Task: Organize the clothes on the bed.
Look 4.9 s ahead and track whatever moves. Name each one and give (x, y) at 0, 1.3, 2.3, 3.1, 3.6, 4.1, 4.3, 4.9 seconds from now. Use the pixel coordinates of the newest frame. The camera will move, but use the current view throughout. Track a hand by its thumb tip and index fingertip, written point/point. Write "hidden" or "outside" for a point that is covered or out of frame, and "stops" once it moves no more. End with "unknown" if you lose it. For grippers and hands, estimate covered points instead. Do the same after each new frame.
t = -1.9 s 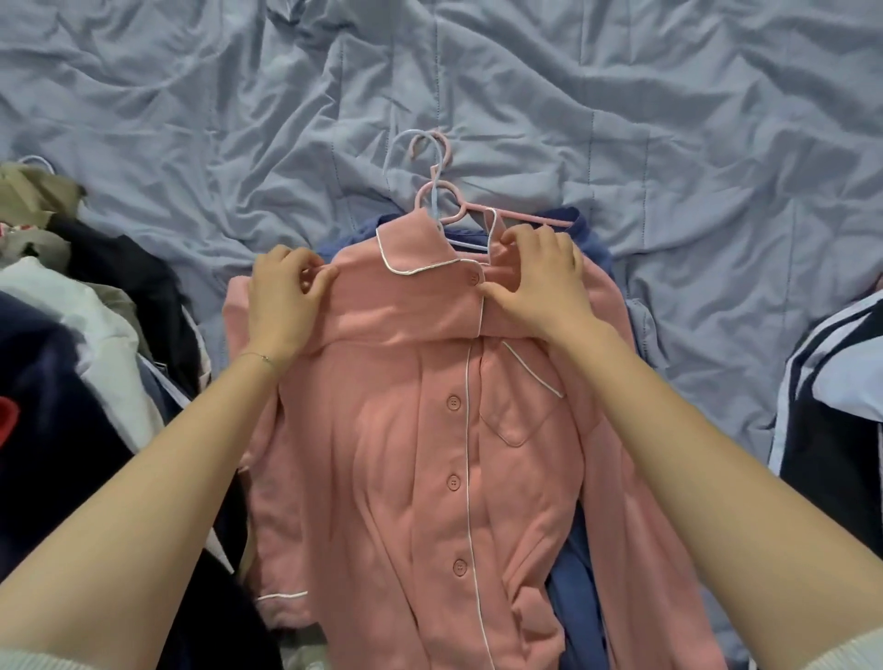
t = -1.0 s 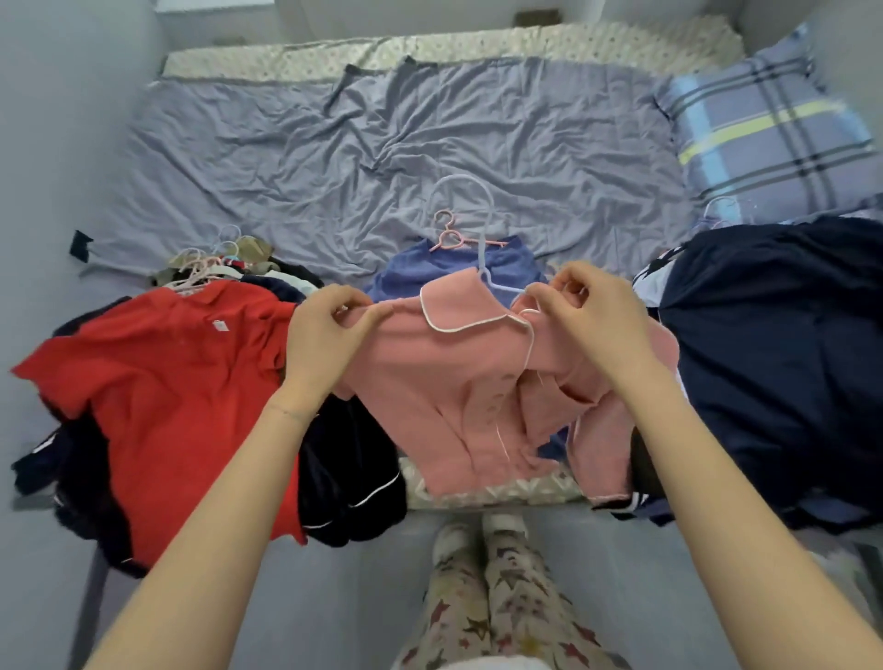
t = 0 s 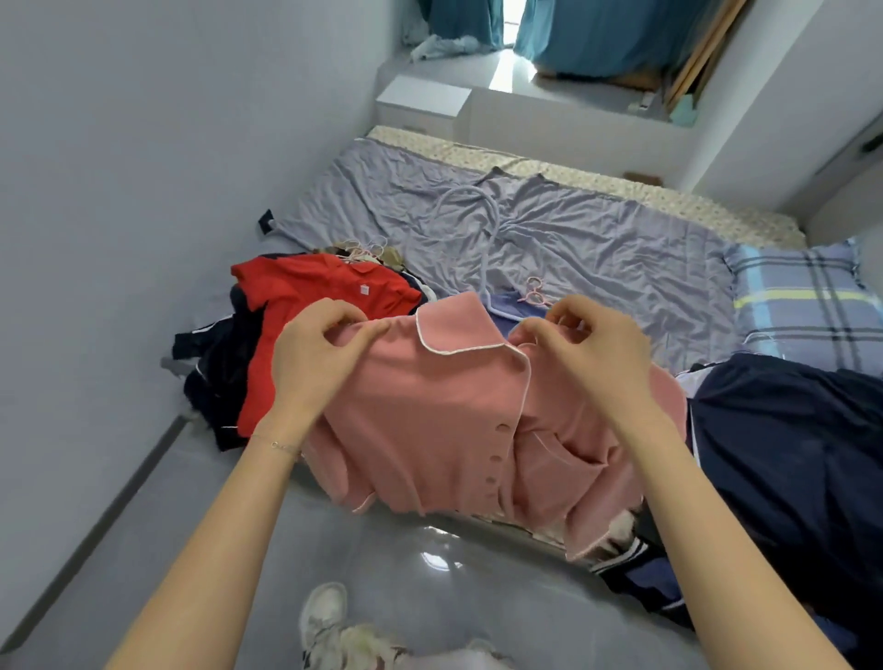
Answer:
pink pajama shirt on hanger: (476, 421) (298, 302) (316, 339) stops
left hand: (383, 322)/(367, 332) (248, 200)/(241, 207) (305, 224)/(307, 213) (435, 286)/(440, 264) (502, 296)/(504, 276) (529, 281)/(523, 268) (533, 292)/(527, 281) (501, 303)/(498, 296)
right hand: (518, 330)/(550, 333) (307, 195)/(323, 206) (335, 228)/(348, 219) (482, 315)/(503, 299) (573, 330)/(595, 311) (589, 301)/(602, 285) (584, 308)/(593, 295) (551, 315)/(558, 302)

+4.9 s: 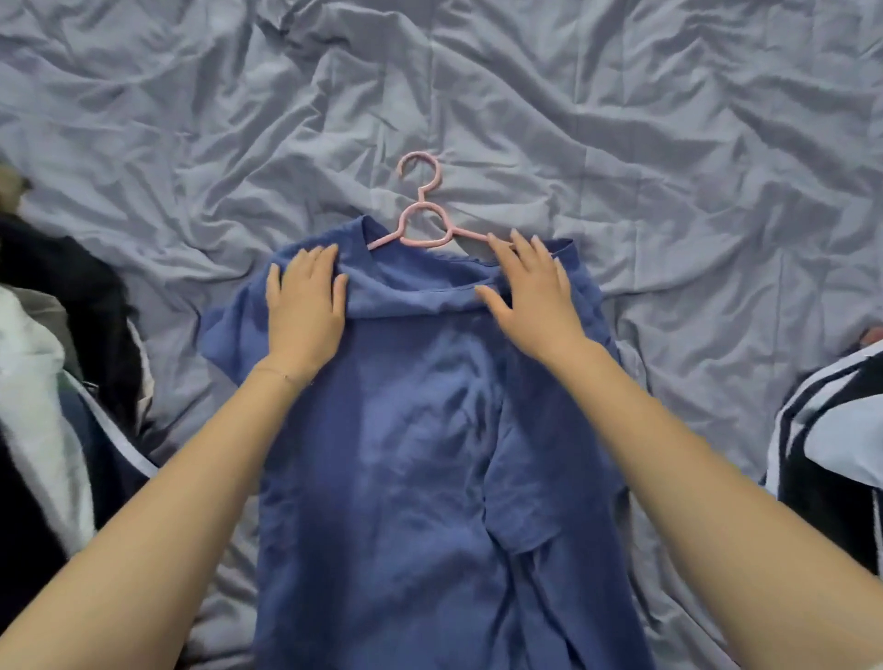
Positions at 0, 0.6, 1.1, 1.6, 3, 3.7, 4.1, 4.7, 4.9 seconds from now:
blue top on pink hanger: (435, 463) (442, 536) outside hidden hidden outside outside outside outside
left hand: (337, 272)/(331, 246) (273, 318)/(275, 312) unknown
right hand: (482, 283)/(497, 234) (505, 290)/(514, 302) unknown

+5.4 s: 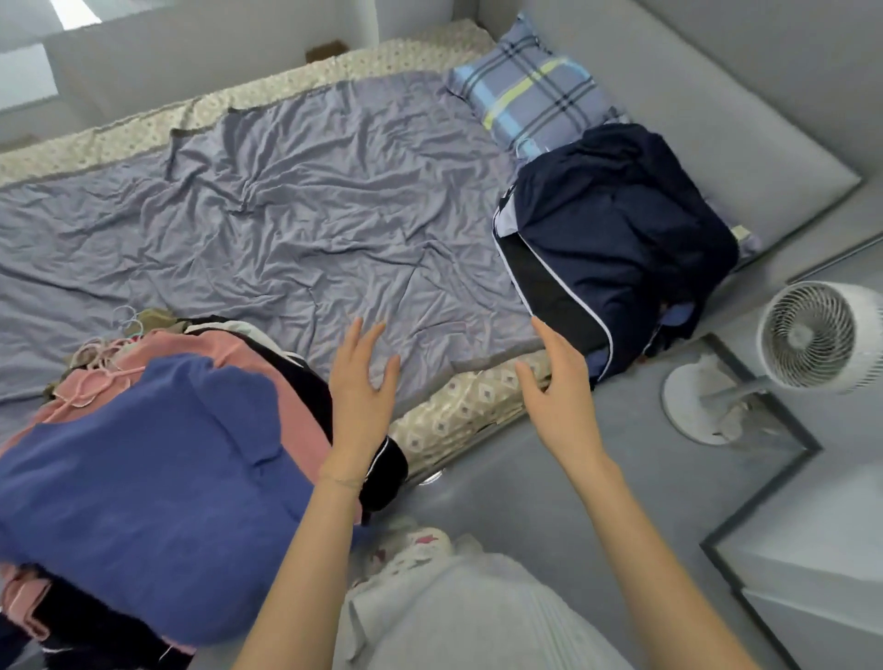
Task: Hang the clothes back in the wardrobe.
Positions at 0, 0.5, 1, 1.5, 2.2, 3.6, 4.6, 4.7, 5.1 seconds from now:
navy pants with white piping on white hanger: (628, 235) (628, 235) (628, 235) (628, 235) (628, 235) (616, 257) (622, 260) stops
black pants on gray hanger: (552, 297) (552, 297) (552, 297) (552, 297) (552, 297) (552, 297) (552, 297) (552, 297) (587, 208)
left hand: (395, 354)/(386, 325) (531, 244)/(518, 222) (576, 154)/(564, 137) (564, 144)/(547, 136) (563, 167)/(546, 162) (579, 168)/(560, 178) (576, 183)/(555, 189) stops
right hand: (519, 363)/(532, 321) (639, 251)/(648, 220) (658, 146)/(659, 125) (614, 123)/(606, 108) (569, 161)/(564, 150) (599, 181)/(588, 172) (604, 154)/(602, 134) (605, 150)/(605, 130) (604, 146)/(615, 152)

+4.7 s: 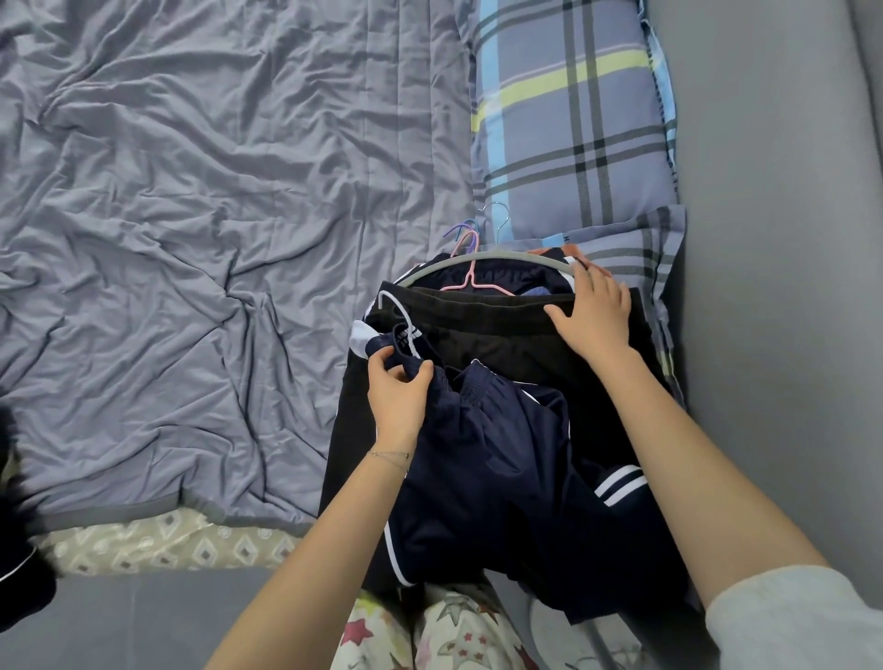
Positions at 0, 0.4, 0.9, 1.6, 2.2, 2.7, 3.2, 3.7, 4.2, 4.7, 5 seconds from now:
navy pants with white piping on white hanger: (494, 477) (491, 484) (456, 518) outside outside outside outside hidden hidden hidden hidden
black pants on gray hanger: (521, 343) (502, 367) (388, 527) hidden hidden hidden hidden hidden hidden hidden hidden
left hand: (429, 360)/(397, 347) (422, 371)/(391, 360) (403, 392)/(366, 369) outside unknown
right hand: (550, 303)/(579, 262) (536, 306)/(551, 326) (485, 384)/(493, 404) outside unknown

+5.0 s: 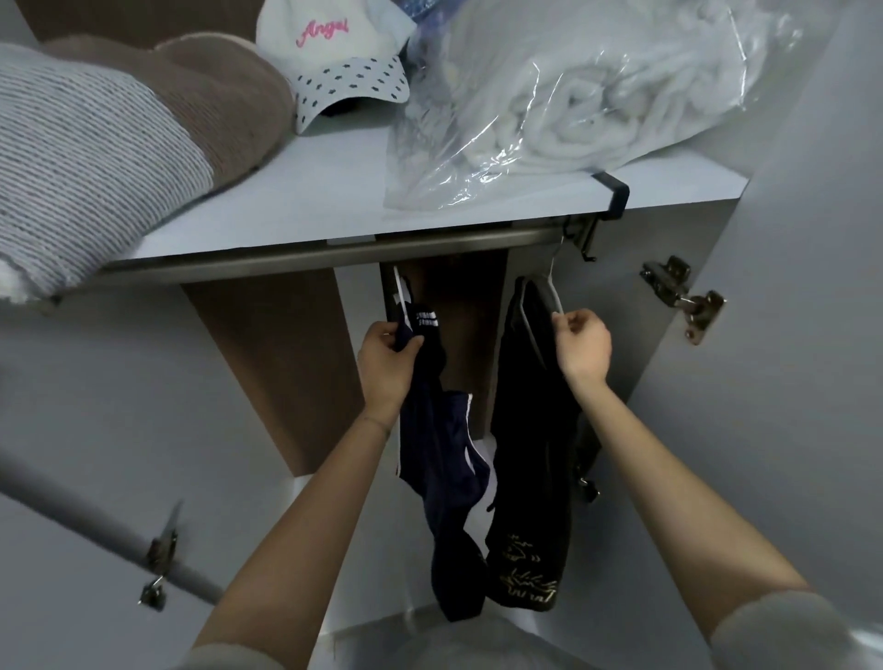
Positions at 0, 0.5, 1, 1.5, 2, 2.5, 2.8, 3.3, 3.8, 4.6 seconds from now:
navy pants with white piping on white hanger: (441, 449) (465, 446) (486, 434) (533, 423) (546, 430) (547, 432) (526, 422) (508, 380) (508, 380) hidden
black pants on gray hanger: (531, 442) (552, 430) (598, 400) (598, 400) (598, 400) (598, 400) (598, 400) (598, 400) (598, 400) hidden
left hand: (418, 339)/(404, 333) (454, 315)/(443, 310) (490, 307)/(475, 299) (507, 318)/(495, 288) (482, 362)/(473, 330) (469, 374)/(460, 342) (464, 380)/(461, 347) (577, 539)/(589, 495) unknown
right hand: (561, 313)/(559, 327) (575, 320)/(583, 315) (480, 390)/(495, 391) (552, 340)/(548, 351) (561, 339)/(564, 356) (577, 344)/(578, 354) (566, 370)/(574, 356) (687, 656)/(726, 627) unknown

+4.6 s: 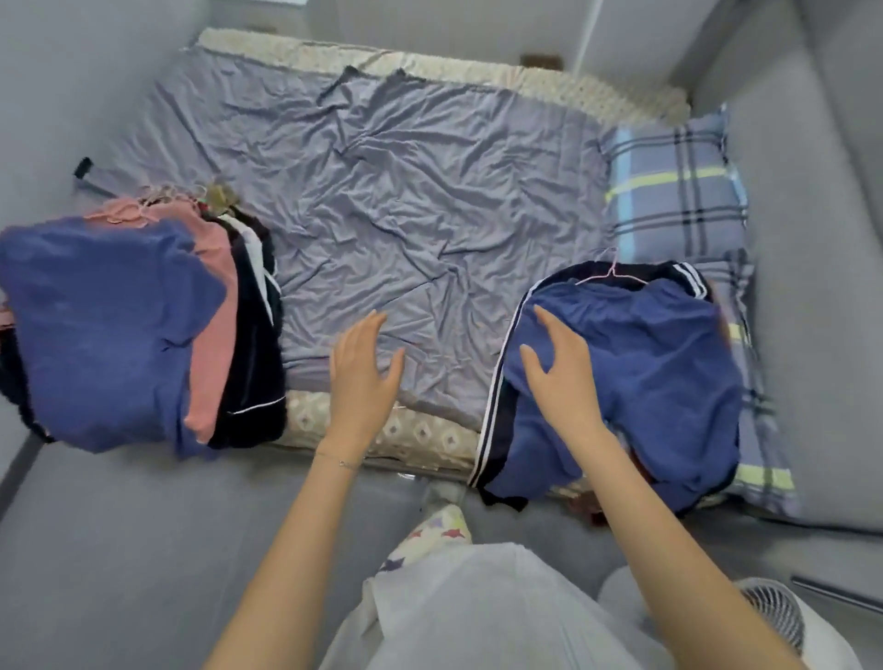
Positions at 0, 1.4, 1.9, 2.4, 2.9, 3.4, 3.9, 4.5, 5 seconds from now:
blue pants on pink hanger: (635, 387) (635, 387) (626, 367) (633, 352) (628, 368) (630, 366) (626, 371) (599, 379) (594, 363)
dark side-striped pants on purple hanger: (504, 407) (504, 407) (504, 407) (504, 407) (504, 407) (604, 343) (602, 356) (593, 368) (598, 363)
left hand: (401, 349)/(383, 315) (601, 290)/(592, 277) (631, 273)/(635, 283) (646, 257)/(634, 257) (616, 283)/(607, 280) (622, 279)/(610, 278) (617, 284)/(607, 281) (600, 306)/(591, 304) (600, 280)/(595, 275)
right hand: (527, 346)/(537, 308) (650, 293)/(655, 278) (651, 292)/(654, 284) (653, 270)/(658, 266) (668, 275)/(671, 264) (657, 270)/(663, 279) (648, 292)/(649, 296) (633, 315)/(637, 320) (630, 290)/(628, 296)

